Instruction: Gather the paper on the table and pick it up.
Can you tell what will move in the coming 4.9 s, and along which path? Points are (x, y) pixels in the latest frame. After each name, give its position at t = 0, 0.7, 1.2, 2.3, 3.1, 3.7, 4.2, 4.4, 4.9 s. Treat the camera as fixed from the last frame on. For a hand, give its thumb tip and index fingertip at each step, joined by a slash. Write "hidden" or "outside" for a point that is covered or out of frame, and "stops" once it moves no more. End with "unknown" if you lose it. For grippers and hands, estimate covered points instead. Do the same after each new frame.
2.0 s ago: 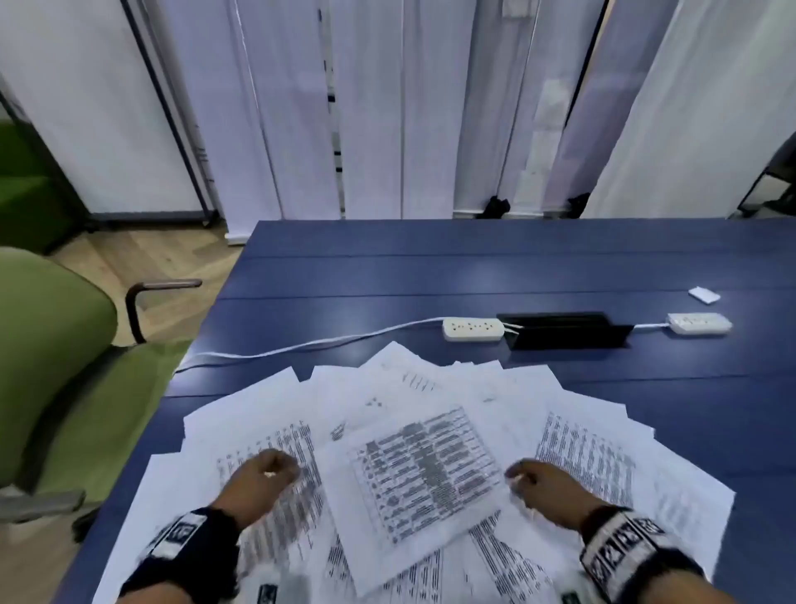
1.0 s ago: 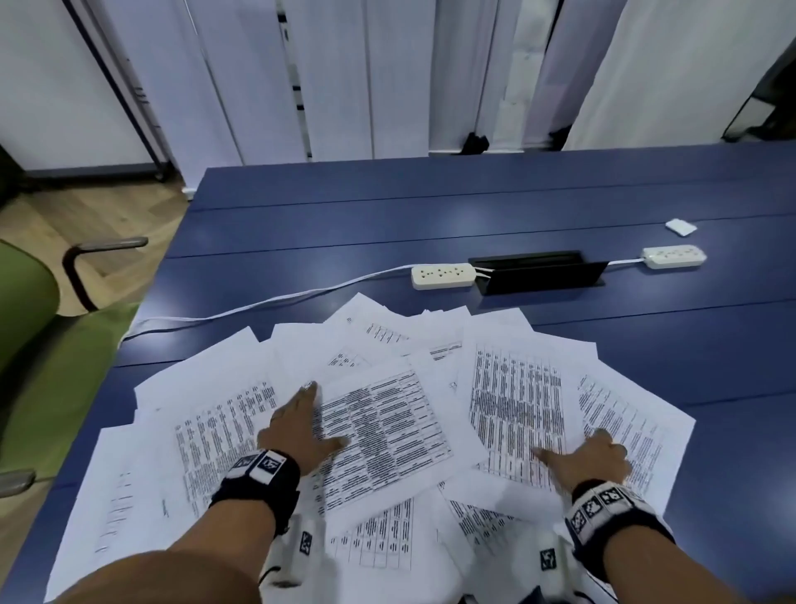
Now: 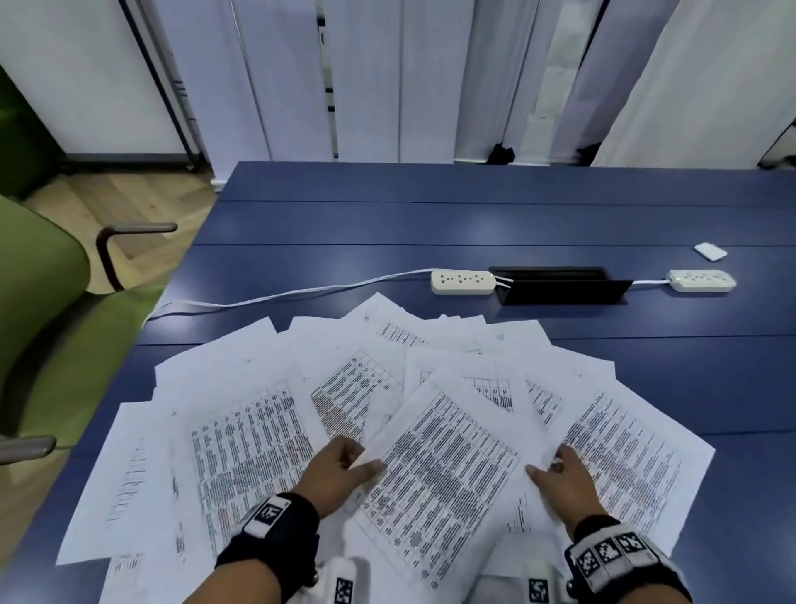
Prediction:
stack of printed white paper sheets: (438, 483) (377, 469) (356, 451) (422, 435) (423, 432) (396, 421) (386, 425) (377, 401) (434, 418)
left hand: (384, 464)/(362, 461) (235, 486)/(197, 465) (235, 467)/(194, 430) (359, 417)/(331, 391) (357, 448)/(351, 462) (354, 462)/(335, 428) (342, 452)/(331, 437) (318, 430)/(316, 418) (377, 433)/(375, 405)
right hand: (529, 468)/(543, 455) (537, 474)/(545, 466) (505, 461)/(509, 443) (470, 462)/(509, 456) (475, 450)/(487, 437) (472, 409)/(483, 414) (473, 429)/(514, 415) (526, 414)/(529, 400) (496, 405)/(490, 407)

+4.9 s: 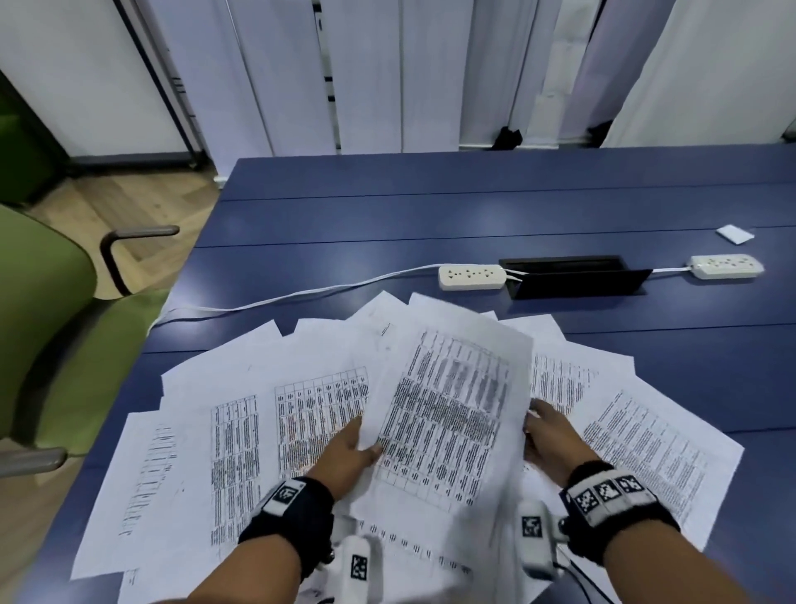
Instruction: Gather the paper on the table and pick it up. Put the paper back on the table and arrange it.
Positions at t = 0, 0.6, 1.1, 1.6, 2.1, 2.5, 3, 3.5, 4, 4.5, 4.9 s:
stack of printed white paper sheets: (445, 423) (398, 251) (383, 379) (410, 380) (270, 446) (308, 465) (389, 469) (391, 477) (400, 466) (420, 456) (453, 469)
left hand: (386, 442)/(383, 412) (306, 351)/(277, 305) (335, 371)/(303, 331) (363, 416)/(347, 376) (222, 470)/(204, 478) (277, 494)/(248, 473) (248, 467)/(224, 453) (307, 452)/(285, 428) (347, 443)/(333, 437) (371, 418)/(355, 395) (411, 426)/(399, 415)
right hand: (510, 408)/(503, 410) (465, 340)/(468, 316) (429, 379)/(454, 334) (443, 408)/(459, 383) (424, 441)/(437, 432) (336, 458)/(369, 440) (460, 453)/(468, 446) (456, 432)/(469, 424) (478, 449)/(477, 449) (500, 439)/(509, 434) (481, 466)/(497, 448)

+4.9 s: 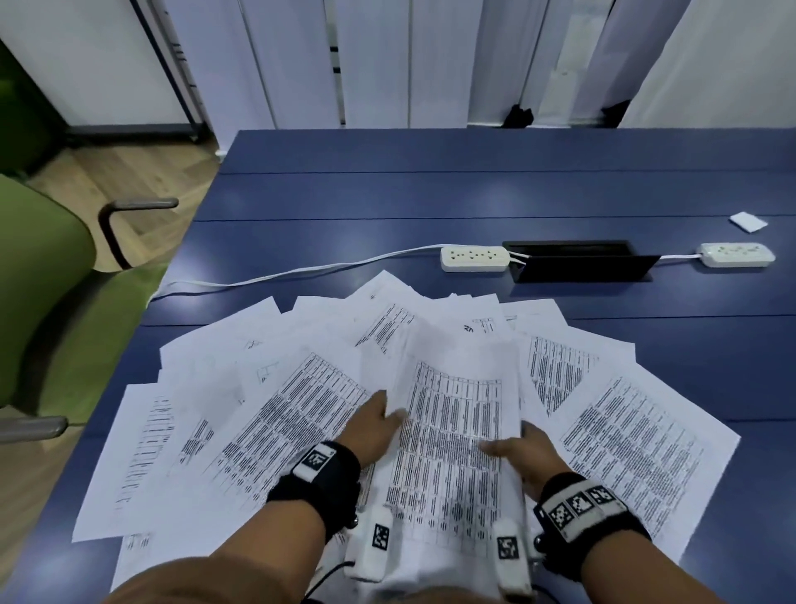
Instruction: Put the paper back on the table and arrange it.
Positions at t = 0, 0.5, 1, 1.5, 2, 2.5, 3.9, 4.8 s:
stack of printed white paper sheets: (448, 448) (436, 442) (394, 451) (391, 445) (322, 441) (334, 446) (371, 472) (433, 442)
left hand: (406, 406)/(395, 395) (287, 446)/(245, 417) (307, 435)/(301, 433) (340, 459)/(335, 431) (279, 480)/(267, 480) (284, 480)/(269, 422) (341, 460)/(324, 432) (310, 481)/(316, 468)
right hand: (475, 447)/(492, 430) (488, 432)/(502, 415) (432, 458)/(452, 452) (451, 450)/(462, 449) (437, 479)/(433, 471) (484, 434)/(479, 431) (404, 464)/(447, 442) (486, 448)/(496, 449)

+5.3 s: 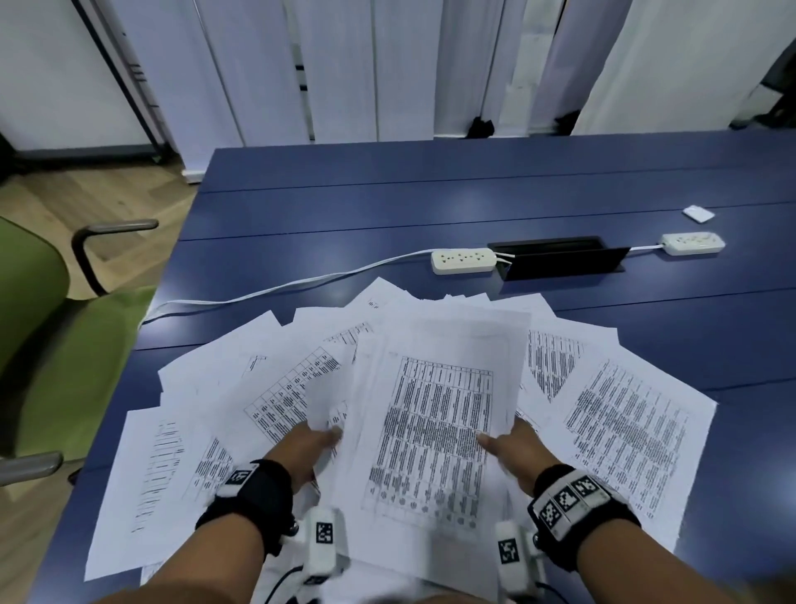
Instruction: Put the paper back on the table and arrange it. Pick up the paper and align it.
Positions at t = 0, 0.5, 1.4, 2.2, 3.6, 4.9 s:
stack of printed white paper sheets: (433, 442) (429, 455) (400, 380) (400, 356) (400, 413) (458, 427)
left hand: (344, 427)/(337, 435) (391, 423)/(373, 402) (352, 352)/(336, 306) (316, 260)/(328, 287) (369, 440)/(363, 442) (410, 430)/(387, 426)
right hand: (475, 435)/(489, 418) (470, 440)/(492, 399) (480, 364)/(491, 314) (463, 319)/(479, 273) (608, 439)/(683, 485) (495, 417)/(497, 393)

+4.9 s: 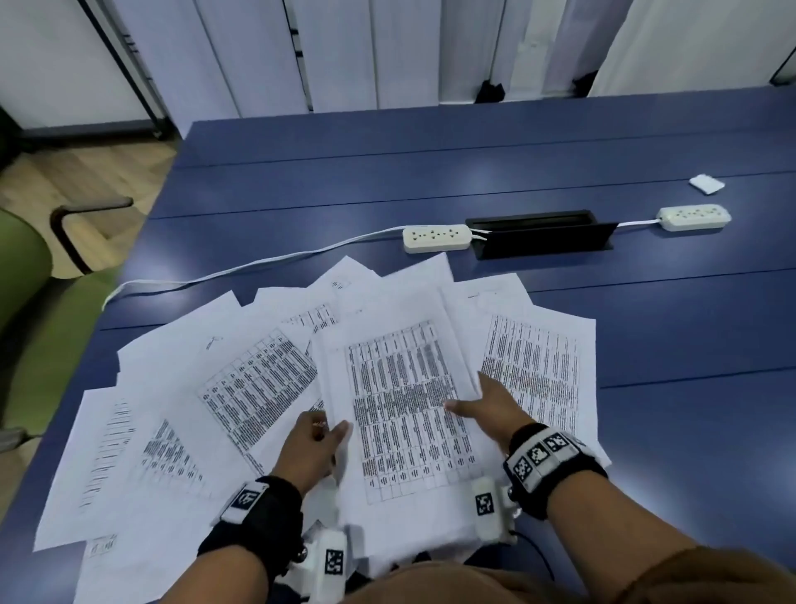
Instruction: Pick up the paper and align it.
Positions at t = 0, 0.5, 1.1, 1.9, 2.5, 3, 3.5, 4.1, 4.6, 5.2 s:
stack of printed white paper sheets: (404, 413) (507, 390) (491, 314) (430, 422) (472, 401) (409, 409) (419, 411) (367, 392) (337, 434) (373, 415)
left hand: (351, 416)/(333, 411) (337, 438)/(296, 411) (340, 432)/(347, 393) (371, 408)/(347, 383) (322, 415)/(313, 398) (345, 387)/(325, 361) (324, 372)/(315, 361) (209, 416)/(197, 384) (265, 377)/(270, 377) (200, 428)/(159, 423)
right hand: (443, 404)/(452, 379) (547, 405)/(588, 393) (534, 327)/(549, 291) (455, 403)/(473, 386) (506, 399)/(527, 389) (432, 410)/(451, 413) (454, 417)/(464, 407) (401, 374)/(412, 372) (362, 418)/(379, 393) (385, 404)/(419, 389)

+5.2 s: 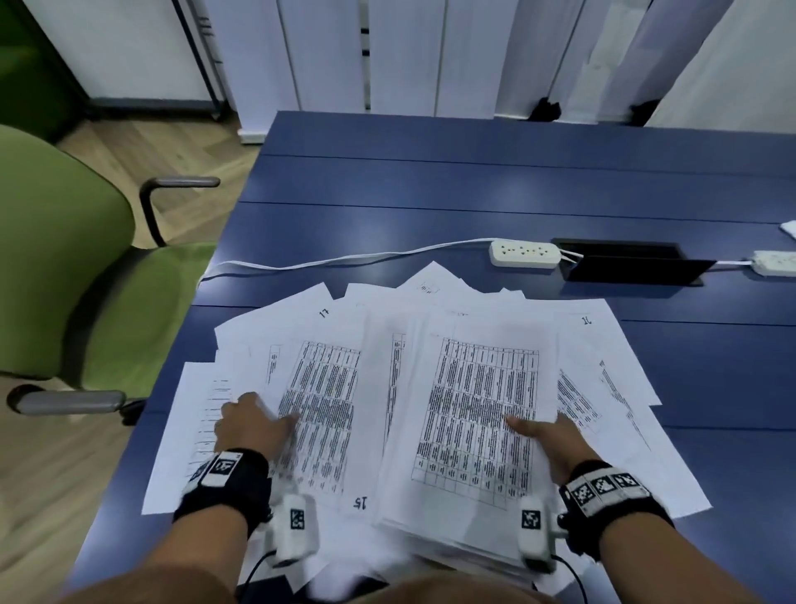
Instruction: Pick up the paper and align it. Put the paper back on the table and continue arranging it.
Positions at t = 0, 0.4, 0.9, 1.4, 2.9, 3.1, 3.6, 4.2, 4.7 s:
stack of printed white paper sheets: (475, 426) (415, 431) (395, 445) (402, 421) (448, 364) (446, 373) (439, 379) (423, 334) (344, 416)
left hand: (298, 415)/(256, 404) (313, 411)/(285, 408) (350, 425)/(329, 412) (340, 425)/(344, 402) (402, 355)/(376, 302) (406, 357)/(378, 303) (355, 272)/(360, 284) (389, 382)/(383, 372) (308, 439)/(285, 427)
right hand: (498, 418)/(518, 406) (435, 417)/(451, 401) (406, 440)/(425, 427) (434, 445)/(442, 402) (520, 324)/(624, 228) (507, 337)/(533, 285) (526, 334)/(527, 280) (467, 377)/(475, 360) (540, 424)/(600, 395)

